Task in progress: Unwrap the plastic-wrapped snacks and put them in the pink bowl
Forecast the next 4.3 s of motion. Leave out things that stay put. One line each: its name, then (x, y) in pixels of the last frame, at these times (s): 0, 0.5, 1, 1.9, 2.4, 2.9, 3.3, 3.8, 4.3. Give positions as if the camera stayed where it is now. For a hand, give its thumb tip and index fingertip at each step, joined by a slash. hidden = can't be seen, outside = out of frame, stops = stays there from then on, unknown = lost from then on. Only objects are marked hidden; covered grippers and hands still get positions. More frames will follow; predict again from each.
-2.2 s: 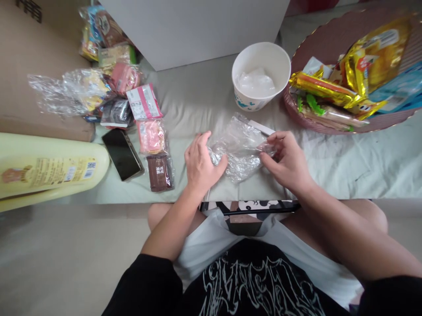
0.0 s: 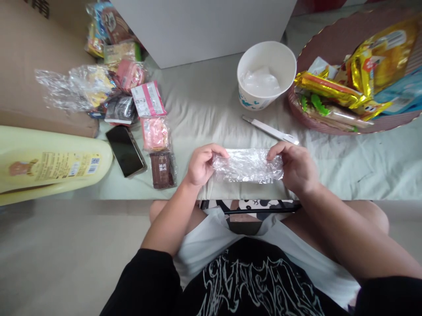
clear plastic wrap sheet: (248, 165) (246, 156) (246, 147) (244, 142) (244, 141) (244, 143) (242, 147) (242, 143) (238, 143)
left hand: (216, 148)/(224, 160) (226, 158)/(228, 147) (225, 155)/(227, 141) (224, 153)/(222, 136) (227, 152)/(226, 137) (230, 154)/(227, 138) (231, 154)/(226, 139) (228, 151)/(223, 137) (221, 149)/(216, 135)
right hand: (279, 146)/(269, 161) (254, 160)/(263, 159) (264, 151)/(271, 144) (258, 160)/(270, 133) (260, 149)/(267, 130) (269, 146)/(262, 138) (266, 154)/(259, 146) (272, 147)/(263, 142) (264, 153)/(264, 145)

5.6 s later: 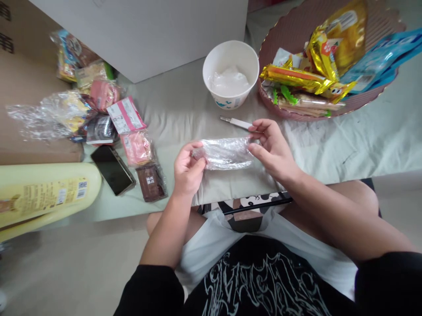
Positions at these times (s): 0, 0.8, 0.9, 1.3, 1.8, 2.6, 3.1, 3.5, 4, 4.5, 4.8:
clear plastic wrap sheet: (225, 154) (226, 181) (227, 177) (222, 159) (227, 162) (222, 170) (226, 160) (222, 161) (223, 165) (225, 162) (226, 164)
left hand: (206, 159)/(200, 146) (219, 179)/(224, 167) (224, 177)/(224, 177) (219, 159)/(219, 165) (221, 162)/(220, 172) (216, 165)/(219, 161) (219, 166)/(211, 162) (218, 163)/(208, 162) (215, 161)/(208, 168) (219, 162)/(208, 137) (226, 172)/(221, 149)
right hand: (244, 146)/(252, 127) (236, 171)/(227, 154) (234, 167)/(229, 144) (223, 175)/(226, 164) (229, 167)/(232, 167) (231, 168)/(229, 172) (225, 169)/(226, 157) (224, 175)/(224, 156) (226, 172)/(225, 154) (224, 173)/(226, 161) (225, 163)/(231, 165)

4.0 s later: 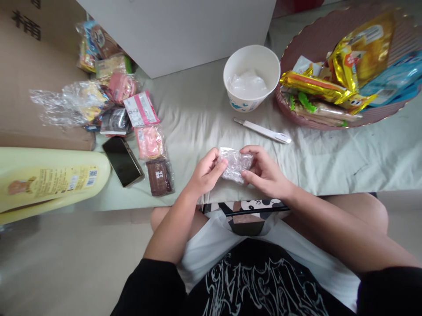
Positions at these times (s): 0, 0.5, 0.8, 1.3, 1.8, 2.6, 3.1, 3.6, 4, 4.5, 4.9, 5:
clear plastic wrap sheet: (235, 165) (237, 163) (238, 165) (240, 169) (221, 168) hidden hidden hidden hidden hidden hidden hidden
brown snack packets: (160, 176) (160, 176) (160, 176) (160, 176) (160, 176) (160, 176) (160, 176) (173, 193) (211, 134) (208, 134) (217, 132) (219, 130)
clear plastic wrap sheet: (161, 175) (161, 175) (161, 175) (161, 175) (161, 175) (162, 174) (163, 174) (175, 190) (210, 132) (209, 132) (220, 132) (223, 129)
left hand: (229, 161)/(219, 167) (232, 162)/(221, 136) (238, 173)/(233, 150) (235, 164)/(231, 157) (223, 165)/(207, 169) (266, 86)/(271, 83) (158, 165)/(143, 156) (175, 198)/(169, 173) (205, 136)/(210, 120) (200, 134)/(208, 123) (210, 139)/(202, 117) (212, 135)/(201, 116)
right hand: (238, 173)/(238, 154) (235, 173)/(238, 161) (238, 163)/(243, 166) (246, 161)/(257, 174) (265, 153)/(260, 163) (329, 116)/(302, 143) (285, 132)/(273, 153) (271, 146)/(267, 153) (263, 137)/(257, 126) (266, 135)/(257, 127) (270, 135)/(263, 125) (269, 135)/(262, 125)

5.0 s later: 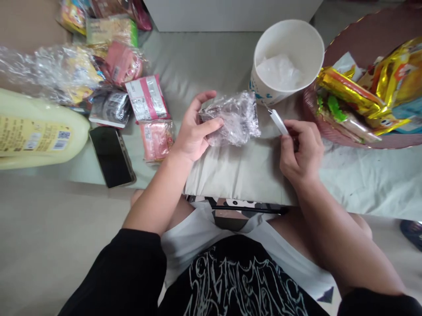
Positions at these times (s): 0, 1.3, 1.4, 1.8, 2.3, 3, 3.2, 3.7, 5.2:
brown snack packets: (228, 118) (238, 129) (239, 129) (239, 128) (237, 132) (241, 139) (243, 153) (245, 156) (246, 146)
clear plastic wrap sheet: (233, 118) (245, 129) (245, 129) (245, 129) (243, 131) (245, 140) (245, 155) (244, 158) (252, 153)
white utility knife: (280, 123) (254, 135) (253, 136) (278, 141) (298, 134) (275, 133) (291, 140) stops
left hand: (222, 121)/(214, 96) (240, 144)/(238, 111) (240, 145)/(239, 112) (238, 144)/(237, 113) (233, 142)/(233, 118) (237, 132)/(234, 135) (240, 131)/(235, 135) (211, 118)/(215, 118) (234, 169)/(221, 178)
right hand: (283, 137)/(278, 124) (268, 144)/(256, 137) (267, 144)/(255, 138) (293, 149)/(282, 143) (303, 149)/(297, 141) (274, 153)/(274, 143) (266, 157)/(264, 140) (279, 156)/(269, 161) (273, 172)/(267, 181)

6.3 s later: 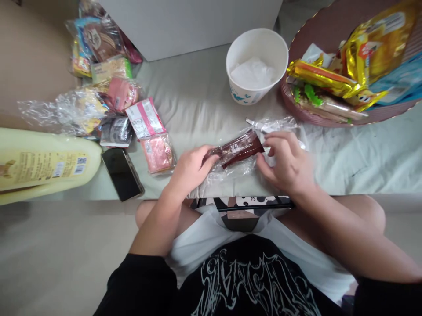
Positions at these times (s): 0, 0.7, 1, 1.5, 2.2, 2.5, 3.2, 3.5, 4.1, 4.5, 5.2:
brown snack packets: (240, 148) (256, 152) (266, 145) outside (349, 9) stops
clear plastic wrap sheet: (247, 158) (233, 169) (229, 163) (225, 154) (213, 139) (214, 123) (229, 144) (240, 144) (254, 142) (253, 140) (250, 149)
left hand: (218, 157)/(218, 153) (230, 153)/(226, 166) (218, 140)/(219, 150) (219, 140)/(211, 152) (215, 140)/(206, 154) (220, 147)/(226, 155) (224, 156)/(233, 148) (228, 158)/(226, 165) (234, 147)/(233, 151) (212, 141)/(213, 147) (227, 145)/(219, 137)
right hand: (261, 152)/(257, 145) (241, 173)/(251, 147) (261, 154)/(260, 145) (417, 91)/outside (367, 36)/(354, 46) (257, 144)/(259, 121) (245, 159)/(264, 115) (281, 126)/(271, 137) (312, 115)/(288, 135) (319, 109)/(299, 130) (315, 108)/(307, 121)

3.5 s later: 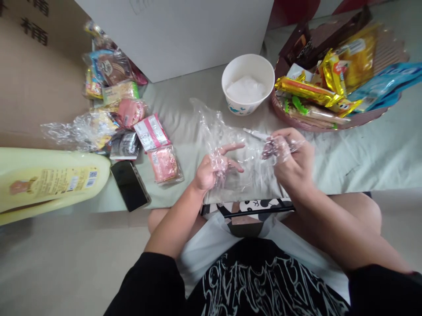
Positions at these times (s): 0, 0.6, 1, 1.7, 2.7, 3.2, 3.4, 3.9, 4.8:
clear plastic wrap sheet: (239, 151) (251, 149) (250, 147) (248, 155) (237, 139) (241, 145) (240, 144) (231, 144) (232, 159)
left hand: (228, 164)/(227, 171) (233, 155)/(233, 158) (213, 150)/(215, 155) (227, 153)/(220, 146) (200, 135)/(200, 139) (204, 134)/(205, 145) (214, 148)/(207, 136) (177, 132)/(169, 128) (176, 139)/(173, 150)
right hand: (273, 134)/(266, 144) (298, 124)/(281, 141) (304, 119)/(290, 136) (301, 117)/(296, 128) (285, 124)/(280, 132) (304, 121)/(293, 128) (297, 125)/(309, 113) (302, 125)/(304, 120) (267, 155)/(277, 160)

